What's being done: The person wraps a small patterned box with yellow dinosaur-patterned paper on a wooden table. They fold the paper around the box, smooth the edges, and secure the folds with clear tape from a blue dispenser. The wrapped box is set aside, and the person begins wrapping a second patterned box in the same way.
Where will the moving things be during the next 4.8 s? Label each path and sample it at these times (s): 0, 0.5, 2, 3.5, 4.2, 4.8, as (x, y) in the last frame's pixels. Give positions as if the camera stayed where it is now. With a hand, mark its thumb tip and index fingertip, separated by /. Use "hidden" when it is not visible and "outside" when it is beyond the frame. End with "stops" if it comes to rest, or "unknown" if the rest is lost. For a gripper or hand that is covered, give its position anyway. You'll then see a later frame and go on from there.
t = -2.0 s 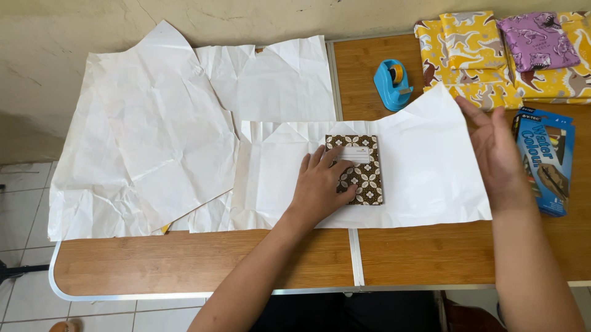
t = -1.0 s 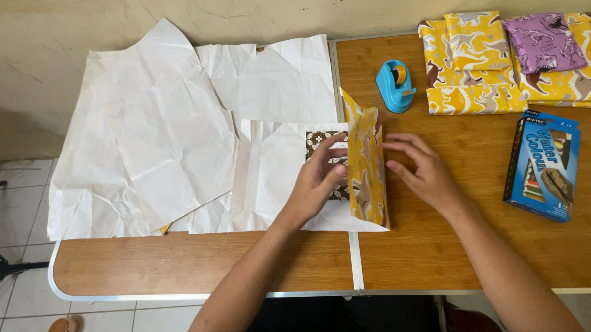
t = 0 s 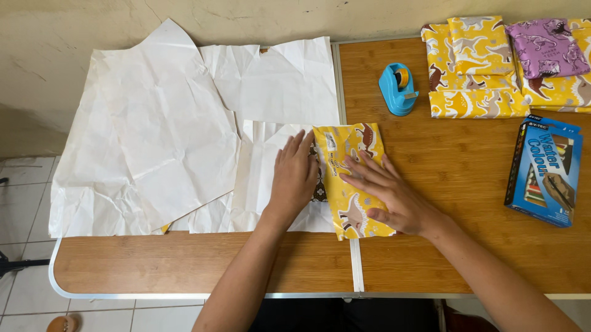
small brown batik-patterned box: (322, 175) hidden (331, 166) (352, 169) hidden hidden
left hand: (313, 160)/(309, 132) (342, 173)/(322, 139) (343, 190)/(359, 151) (374, 200)/(371, 166) (345, 191)/(341, 143) (305, 169)/(284, 132)
right hand: (366, 217)/(342, 175) (372, 188)/(357, 159) (388, 142)/(386, 116) (376, 169)/(372, 123) (352, 186)/(354, 137) (344, 194)/(335, 155)

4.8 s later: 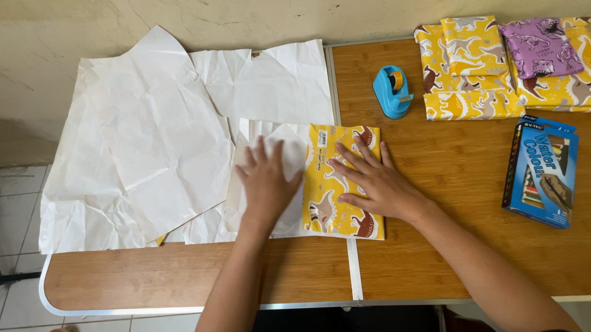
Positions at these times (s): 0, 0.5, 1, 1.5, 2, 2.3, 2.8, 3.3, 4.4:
yellow dinosaur wrapping paper sheet with white back: (328, 182) (324, 180) (344, 175) (352, 178) (351, 179) (352, 180) (341, 178) (321, 180) (330, 164)
left hand: (300, 175)/(278, 138) (255, 159)/(237, 127) (340, 187)/(351, 166) (359, 213)/(363, 169) (360, 225)/(366, 175) (354, 224)/(364, 177) (341, 210)/(312, 131) (218, 162)/(230, 127) (311, 151)/(313, 131)
right hand: (340, 201)/(330, 161) (340, 200)/(330, 161) (364, 173)/(358, 138) (366, 160)/(370, 123) (365, 157)/(366, 127) (378, 149)/(381, 121) (348, 193)/(346, 145) (346, 244)/(320, 185) (354, 192)/(345, 155)

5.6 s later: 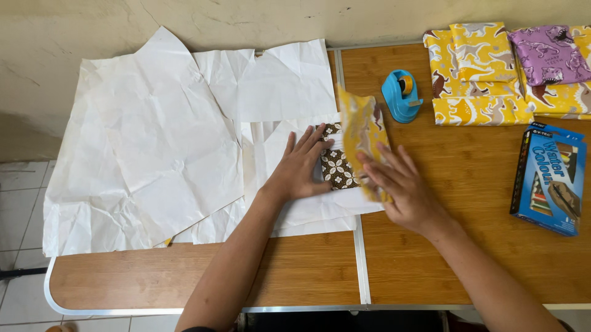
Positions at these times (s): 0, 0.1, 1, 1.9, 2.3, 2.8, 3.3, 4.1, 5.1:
left hand: (328, 187)/(327, 142) (327, 178)/(323, 133) (329, 166)/(325, 126) (328, 168)/(325, 124) (328, 169)/(329, 131) (327, 167)/(326, 134) (329, 170)/(327, 135) (328, 201)/(337, 143) (339, 188)/(327, 125)
right hand: (375, 186)/(359, 163) (361, 210)/(347, 172) (369, 184)/(369, 148) (381, 171)/(376, 145) (372, 179)/(356, 160) (356, 218)/(344, 176) (382, 209)/(343, 178) (354, 212)/(347, 169) (416, 165)/(421, 127)

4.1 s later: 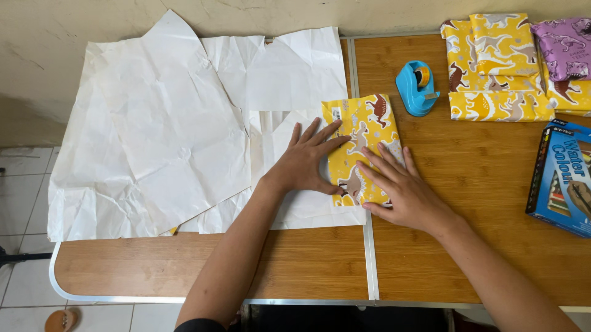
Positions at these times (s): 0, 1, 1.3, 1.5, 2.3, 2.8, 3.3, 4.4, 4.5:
yellow dinosaur wrapping paper sheet with white back: (344, 159) (358, 160) (377, 153) (373, 154) (346, 161) (392, 156) (371, 180) (356, 183) (354, 182)
small brown batik-patterned box: hidden (360, 147) (356, 147) (354, 147) (341, 161) (356, 156) (373, 174) hidden hidden
left hand: (337, 197)/(348, 137) (348, 184)/(338, 118) (345, 189)/(342, 135) (342, 184)/(340, 141) (350, 184)/(336, 135) (361, 199)/(363, 142) (375, 214)/(379, 158) (342, 174)/(340, 138) (342, 174)/(339, 137)
right hand: (364, 209)/(358, 164) (431, 162)/(438, 122) (440, 160)/(451, 127) (441, 168)/(466, 114) (380, 198)/(376, 145) (499, 174)/(495, 159) (449, 218)/(489, 161) (351, 194)/(352, 149) (351, 191)/(350, 148)

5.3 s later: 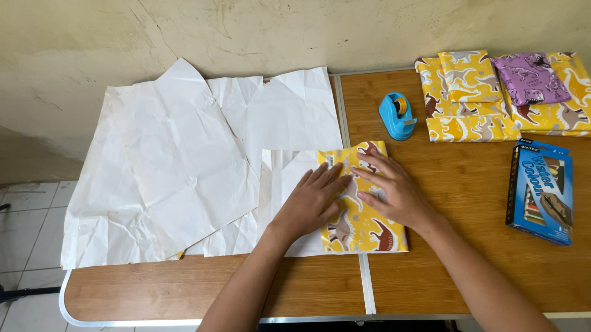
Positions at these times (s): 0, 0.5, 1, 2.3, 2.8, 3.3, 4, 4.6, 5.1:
yellow dinosaur wrapping paper sheet with white back: (346, 200) (341, 200) (336, 199) (337, 194) (335, 191) (337, 190) (331, 190) (328, 191) (325, 188)
left hand: (339, 206)/(347, 172) (341, 235)/(336, 176) (328, 231)/(327, 173) (314, 197)/(317, 167) (329, 196)/(312, 163) (329, 193)/(314, 160) (334, 196)/(338, 165) (281, 180)/(252, 151) (261, 169)/(251, 141)
right hand: (359, 197)/(351, 169) (351, 214)/(346, 175) (347, 220)/(337, 186) (354, 242)/(336, 192) (376, 214)/(372, 155) (354, 225)/(344, 184) (363, 193)/(351, 173) (355, 206)/(347, 175) (356, 206)/(342, 180)

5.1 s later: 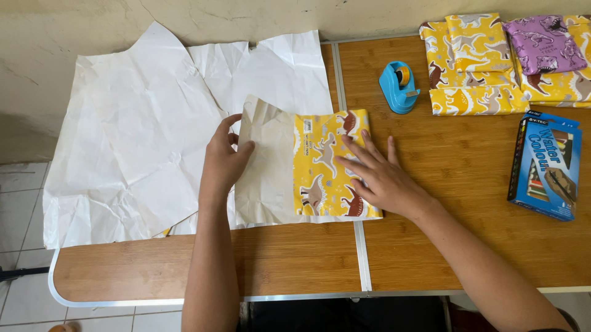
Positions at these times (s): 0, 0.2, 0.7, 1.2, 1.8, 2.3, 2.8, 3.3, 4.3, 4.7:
yellow dinosaur wrapping paper sheet with white back: (319, 167) (319, 166) (322, 169) (320, 169) (321, 165) (352, 161) (329, 163) (317, 167) (332, 164) (337, 166)
left hand: (250, 147)/(238, 116) (249, 149)/(237, 117) (305, 182)/(307, 146) (302, 174)/(295, 135) (273, 135)/(264, 111) (344, 173)/(347, 144) (262, 157)/(273, 108) (260, 134)/(241, 99) (320, 165)/(305, 128) (323, 154)/(323, 125)
right hand: (351, 185)/(337, 157) (352, 186)/(330, 174) (351, 190)/(327, 177) (351, 195)/(325, 175) (348, 198)/(325, 174) (343, 185)/(334, 166) (345, 201)/(320, 177) (348, 195)/(321, 173) (374, 170)/(352, 149) (377, 163)/(359, 142)

